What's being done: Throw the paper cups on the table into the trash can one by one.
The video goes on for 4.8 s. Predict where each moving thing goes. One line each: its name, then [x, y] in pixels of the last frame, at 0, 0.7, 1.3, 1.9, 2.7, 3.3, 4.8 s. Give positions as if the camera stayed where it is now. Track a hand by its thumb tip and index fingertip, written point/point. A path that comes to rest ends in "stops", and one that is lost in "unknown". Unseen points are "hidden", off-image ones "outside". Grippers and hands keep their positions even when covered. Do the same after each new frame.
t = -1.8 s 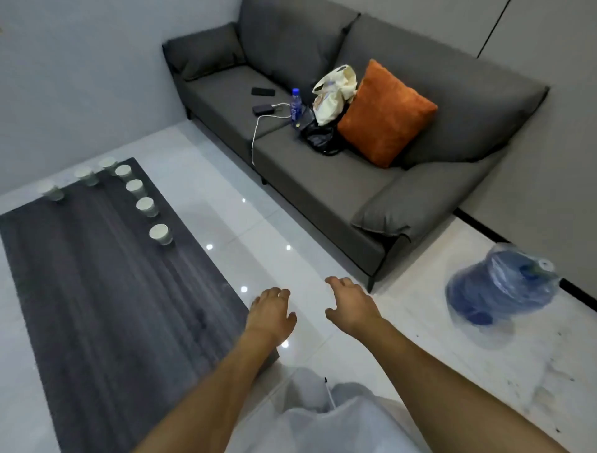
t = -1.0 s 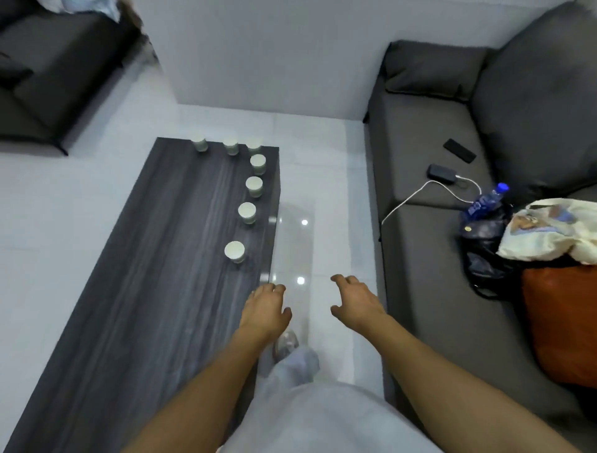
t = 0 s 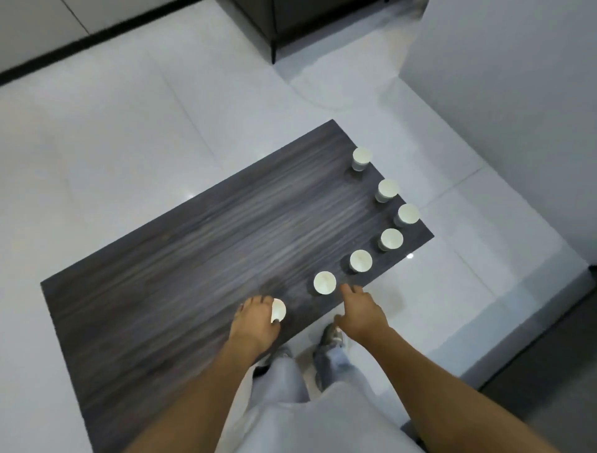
white paper cup: [277, 310] [275, 305] [260, 332] outside outside outside outside
white paper cup: [325, 282] [321, 284] [299, 303] [158, 430] outside outside outside
left hand: [276, 316]/[272, 299] [286, 318]/[283, 292] [264, 342]/[257, 317] outside outside outside outside
right hand: [334, 312]/[338, 285] [318, 295]/[313, 270] [299, 310]/[286, 288] [167, 441]/[138, 416] outside outside outside

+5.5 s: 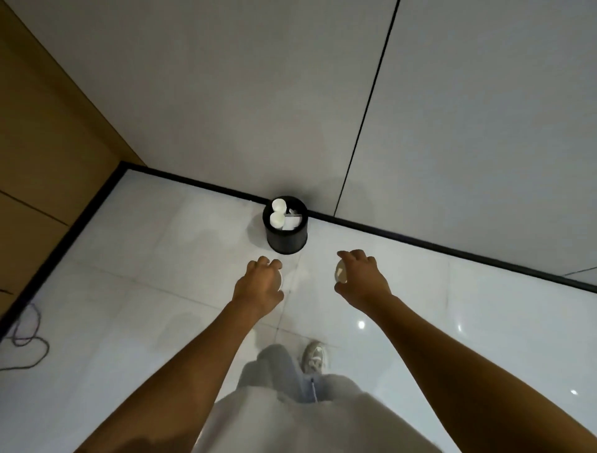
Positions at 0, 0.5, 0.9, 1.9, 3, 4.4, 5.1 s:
white paper cup: [277, 278] [263, 193] [265, 174] [276, 219] [284, 181] hidden hidden
white paper cup: [341, 272] [302, 171] [287, 150] [277, 204] [287, 169] hidden hidden
left hand: [279, 289]/[278, 262] [268, 201]/[260, 185] [272, 180]/[260, 172] [288, 221]/[275, 216] [295, 222]/[278, 237] outside unknown
right hand: [339, 283]/[341, 250] [301, 183]/[300, 163] [288, 163]/[282, 149] [282, 211]/[271, 203] [300, 215]/[277, 219] outside unknown

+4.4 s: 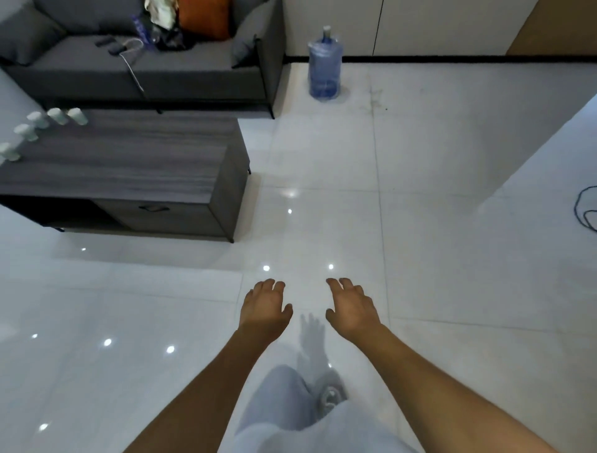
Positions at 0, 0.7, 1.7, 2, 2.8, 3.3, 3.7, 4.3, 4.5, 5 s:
left hand: [289, 300]/[281, 280] [270, 144]/[265, 138] [234, 45]/[228, 46] [216, 35]/[210, 38] [139, 29]/[130, 34] [83, 37]/[77, 44] [52, 41]/[47, 49] [47, 77]/[45, 86] [54, 91]/[52, 100] [78, 111]/[70, 120]
right hand: [331, 306]/[330, 276] [295, 140]/[294, 128] [249, 36]/[244, 33] [228, 26]/[222, 24] [148, 23]/[138, 24] [90, 28]/[80, 31] [49, 31]/[39, 36] [31, 68]/[22, 75] [37, 86]/[30, 94] [64, 112]/[56, 122]

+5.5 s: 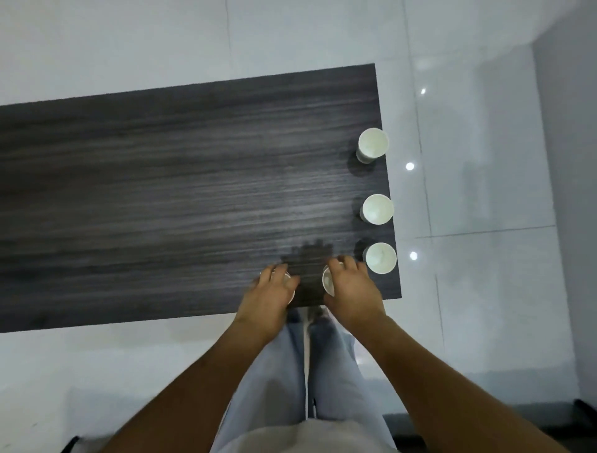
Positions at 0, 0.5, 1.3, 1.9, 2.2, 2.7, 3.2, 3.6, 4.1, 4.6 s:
white paper cup: [286, 287] [154, 392] outside outside outside outside outside outside outside outside
white paper cup: [330, 280] [221, 358] outside outside outside outside outside outside outside outside
left hand: [285, 300]/[299, 269] [167, 423]/[163, 362] outside outside outside outside outside outside outside outside
right hand: [326, 292]/[328, 260] [232, 377]/[210, 331] outside outside outside outside outside outside outside outside

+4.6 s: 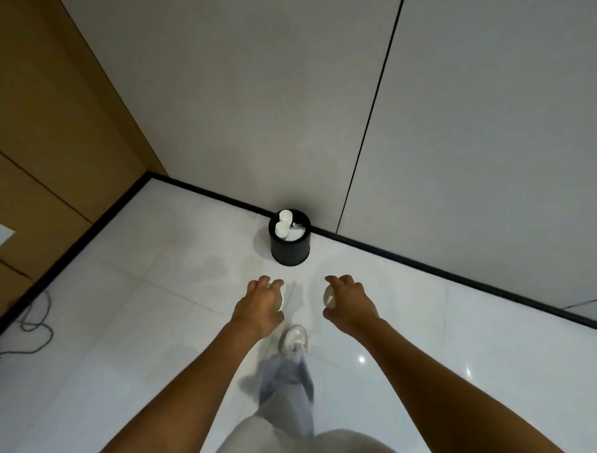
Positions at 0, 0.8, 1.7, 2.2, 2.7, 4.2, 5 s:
white paper cup: [277, 298] [279, 179] [279, 213] [283, 225] [281, 226] hidden hidden
white paper cup: [329, 297] [308, 164] [284, 205] [286, 215] [283, 218] hidden hidden
left hand: [279, 308]/[280, 277] [284, 179]/[274, 168] [288, 214]/[277, 208] [291, 228]/[280, 220] [290, 228]/[276, 221] [503, 391]/[509, 428] outside
right hand: [326, 309]/[327, 275] [307, 169]/[301, 157] [284, 210]/[277, 201] [287, 221]/[277, 213] [287, 224]/[274, 212] [467, 383]/[465, 426] outside

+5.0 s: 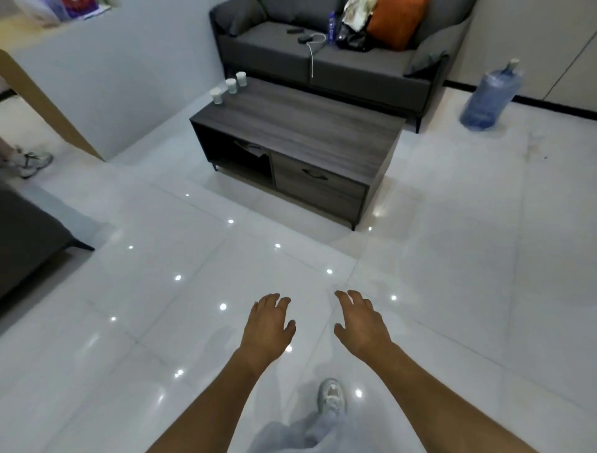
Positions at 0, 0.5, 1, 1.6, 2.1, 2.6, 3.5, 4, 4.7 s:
left hand: [293, 315]/[287, 291] [254, 208]/[248, 198] [202, 142]/[196, 138] [166, 93]/[162, 92] [130, 66]/[129, 65] [141, 46]/[143, 45] [180, 31]/[189, 33] [207, 45]/[214, 49] [226, 84]/[235, 87]
right hand: [337, 320]/[338, 288] [285, 207]/[284, 188] [232, 137]/[231, 125] [193, 90]/[194, 81] [154, 67]/[157, 62] [160, 50]/[165, 47] [182, 40]/[194, 43] [201, 55]/[211, 60] [218, 89]/[226, 95]

